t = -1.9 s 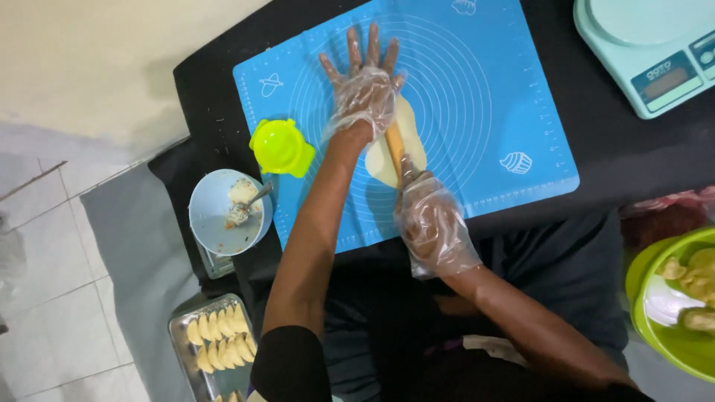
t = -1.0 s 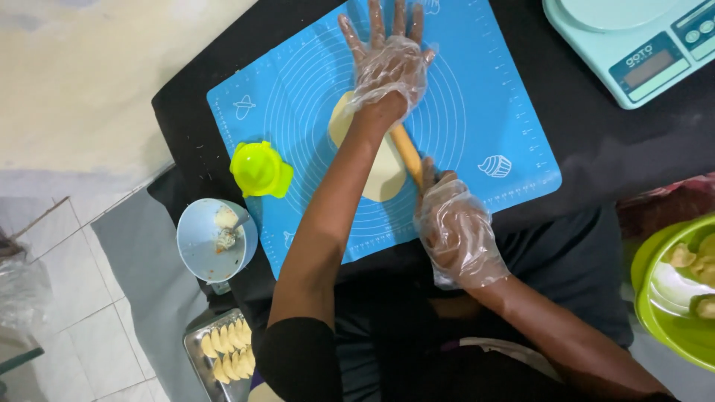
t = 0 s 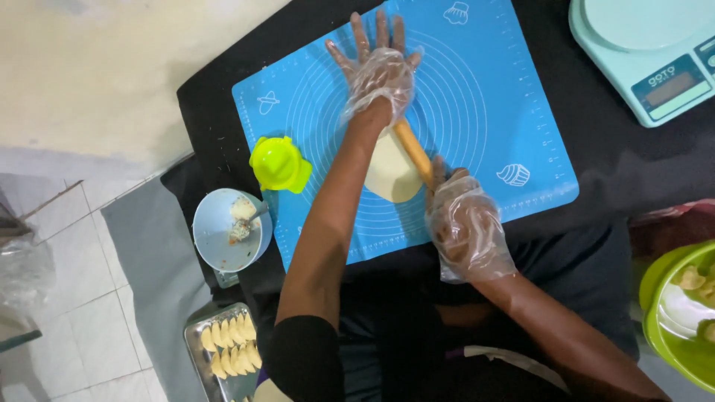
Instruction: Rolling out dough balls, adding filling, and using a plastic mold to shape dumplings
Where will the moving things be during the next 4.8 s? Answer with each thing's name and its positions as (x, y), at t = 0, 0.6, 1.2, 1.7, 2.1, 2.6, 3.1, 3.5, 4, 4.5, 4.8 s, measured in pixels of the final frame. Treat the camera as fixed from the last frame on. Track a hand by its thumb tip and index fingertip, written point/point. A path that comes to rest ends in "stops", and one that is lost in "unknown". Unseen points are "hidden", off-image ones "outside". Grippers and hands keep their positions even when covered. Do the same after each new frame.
wooden rolling pin: (409, 140) (446, 123) (415, 138) (441, 130) (412, 162) (428, 159) (405, 163) (402, 147) (403, 157) (401, 184) (396, 175)
left hand: (415, 53)/(396, 19) (388, 6)/outside (404, 56)/(388, 21) (453, 36)/outside (427, 103)/(410, 64) (461, 79)/(456, 33) (373, 92)/(358, 53) (367, 125)/(348, 87) (358, 142)/(336, 107) (367, 178)/(349, 142) (357, 167)/(333, 129)
right hand: (465, 173)/(441, 141) (461, 170)/(468, 142) (437, 168)/(441, 159) (455, 170)/(463, 152) (436, 200)/(444, 170) (463, 189)/(454, 154) (459, 158)/(467, 148) (413, 137)/(407, 119) (412, 171)/(388, 149) (432, 201)/(406, 177) (435, 183)/(415, 161)

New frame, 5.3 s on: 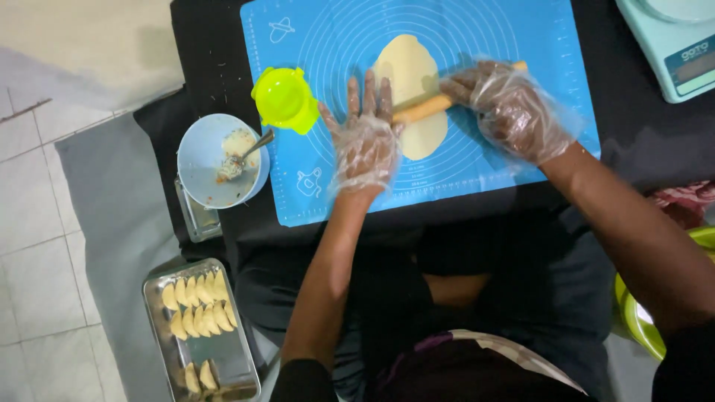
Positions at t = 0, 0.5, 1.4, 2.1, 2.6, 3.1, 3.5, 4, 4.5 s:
wooden rolling pin: (444, 100) (449, 137) (450, 132) (493, 130) (424, 130) (395, 137) (375, 144) (409, 134) (378, 144)
left hand: (400, 122)/(384, 80) (415, 179)/(401, 136) (460, 77)/(449, 25) (523, 53)/outside (445, 55)/(416, 22) (386, 72)/(379, 26) (368, 75)/(353, 35) (436, 57)/(411, 18) (378, 62)/(352, 27)
right hand: (468, 108)/(441, 89) (484, 140)/(469, 106) (466, 159)/(484, 157) (511, 166)/(520, 148) (446, 160)/(453, 126) (407, 173)/(414, 150) (395, 180)/(402, 150) (413, 165)/(425, 164) (389, 175)/(380, 143)

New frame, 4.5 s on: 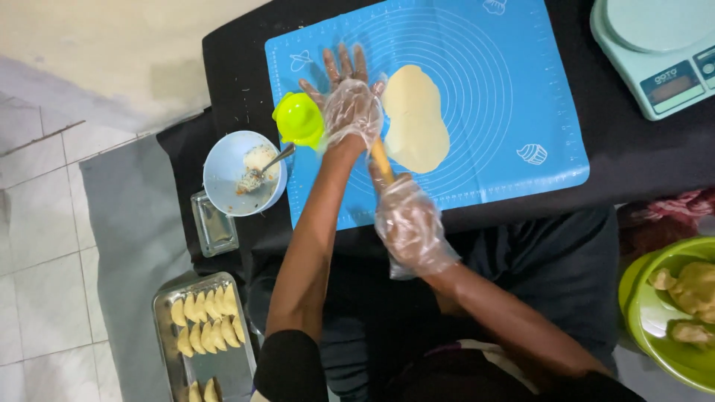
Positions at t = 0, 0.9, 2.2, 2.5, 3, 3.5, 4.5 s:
wooden rolling pin: (378, 152) (456, 136) (405, 140) (396, 142) (390, 155) (381, 155) (390, 151)
left hand: (380, 79)/(357, 47) (479, 68)/(478, 24) (423, 173)/(403, 156) (411, 176)/(397, 172) (402, 192)/(382, 171) (392, 193)/(367, 173) (395, 187)/(377, 189)
right hand: (387, 180)/(380, 150) (471, 180)/(489, 152) (434, 152)/(446, 143) (377, 81)/(389, 87) (337, 131)/(332, 76) (321, 136)/(320, 77) (340, 127)/(339, 69)

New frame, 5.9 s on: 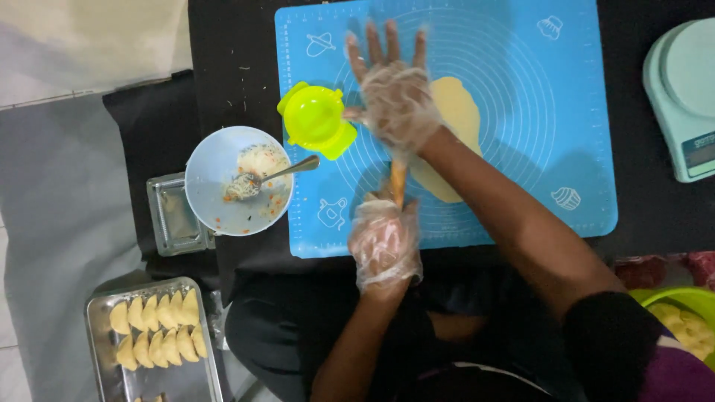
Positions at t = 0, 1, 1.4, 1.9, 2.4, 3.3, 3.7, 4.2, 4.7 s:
wooden rolling pin: (400, 161) (410, 161) (469, 158) (477, 152) (491, 168) (576, 140) (606, 128) (619, 131) (619, 131)
lime green plastic dumpling mold: (316, 119) (316, 119) (316, 119) (316, 119) (316, 119) (316, 119) (329, 98) (387, 148) (373, 143)
left hand: (411, 198)/(394, 206) (408, 199)/(395, 192) (463, 211)/(450, 199) (480, 191)/(460, 187) (483, 153)/(487, 111) (422, 136)/(415, 94) (364, 132)/(350, 95) (385, 133)/(367, 112) (354, 131)/(337, 113)
right hand: (340, 111)/(354, 35) (324, 132)/(346, 50) (486, 175)/(499, 138) (471, 222)/(458, 207) (488, 233)/(483, 223) (576, 199)/(566, 186) (589, 189)/(610, 188) (496, 201)/(502, 190) (469, 214)/(466, 199)

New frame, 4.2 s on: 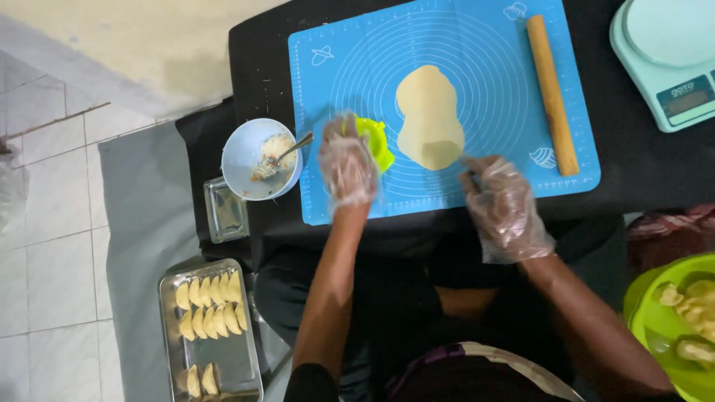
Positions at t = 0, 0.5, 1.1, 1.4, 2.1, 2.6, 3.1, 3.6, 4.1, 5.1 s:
flattened dough sheet: (430, 117) (430, 117) (430, 117) (430, 117) (430, 117) (429, 135) (429, 136) (428, 139) (432, 138) (440, 141)
lime green plastic dumpling mold: (366, 144) (368, 147) (380, 185) (396, 186) stops
left hand: (367, 133)/(352, 118) (355, 139)/(342, 127) (365, 181)/(346, 171) (386, 167)/(378, 165) (419, 76)/(421, 71) (414, 83)/(421, 68) (413, 85)/(422, 72) (419, 99)/(421, 94) (429, 102)/(430, 95) (439, 117)/(444, 104)
right hand: (458, 179)/(461, 167) (434, 192)/(434, 180) (408, 192)/(434, 208) (458, 124)/(457, 127) (441, 73)/(439, 64) (432, 70)/(427, 64) (434, 73)/(426, 68) (442, 100)/(449, 96) (447, 127)/(447, 112) (453, 158)/(469, 161)

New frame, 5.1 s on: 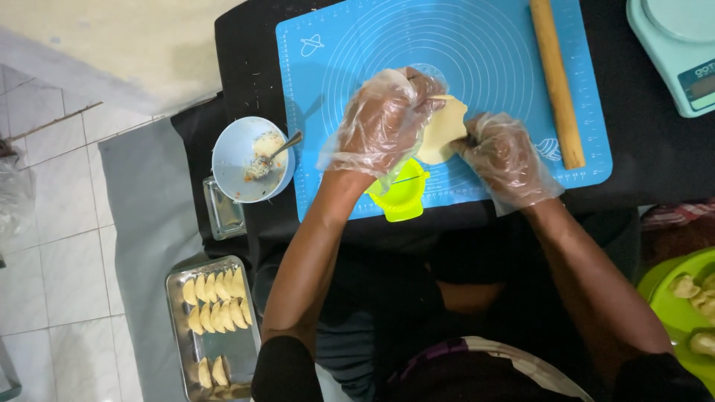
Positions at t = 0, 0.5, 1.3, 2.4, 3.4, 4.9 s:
flattened dough sheet: (439, 130) (451, 123) (399, 192) (378, 172) (380, 175) (379, 165)
left hand: (435, 107)/(441, 91) (447, 101)/(451, 85) (357, 202)/(354, 190) (352, 173)/(346, 169) (361, 162)/(354, 157) (352, 156)/(352, 155)
right hand: (454, 147)/(471, 150) (462, 149)/(463, 134) (446, 184)/(441, 175) (408, 143)/(396, 136) (406, 141)/(403, 136) (403, 137)/(397, 135)

